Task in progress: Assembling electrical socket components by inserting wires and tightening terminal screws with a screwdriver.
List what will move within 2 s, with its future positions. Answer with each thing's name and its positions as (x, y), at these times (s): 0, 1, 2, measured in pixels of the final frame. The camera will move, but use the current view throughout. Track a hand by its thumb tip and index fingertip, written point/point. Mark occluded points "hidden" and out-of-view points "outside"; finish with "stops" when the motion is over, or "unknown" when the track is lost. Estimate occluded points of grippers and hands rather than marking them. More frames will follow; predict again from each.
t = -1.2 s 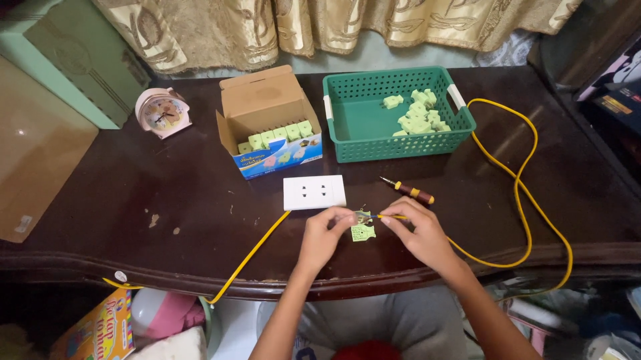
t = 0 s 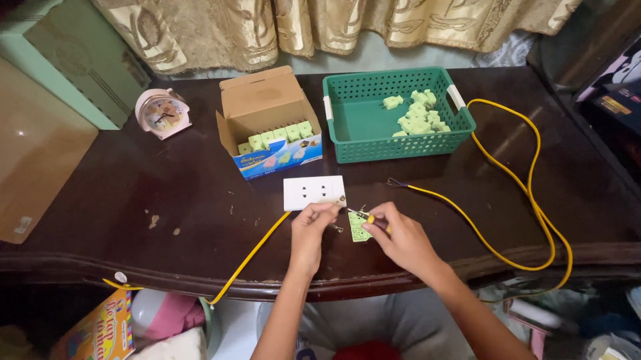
right hand: (368, 229)/(374, 213) (365, 223)/(367, 206) (364, 214)/(360, 204)

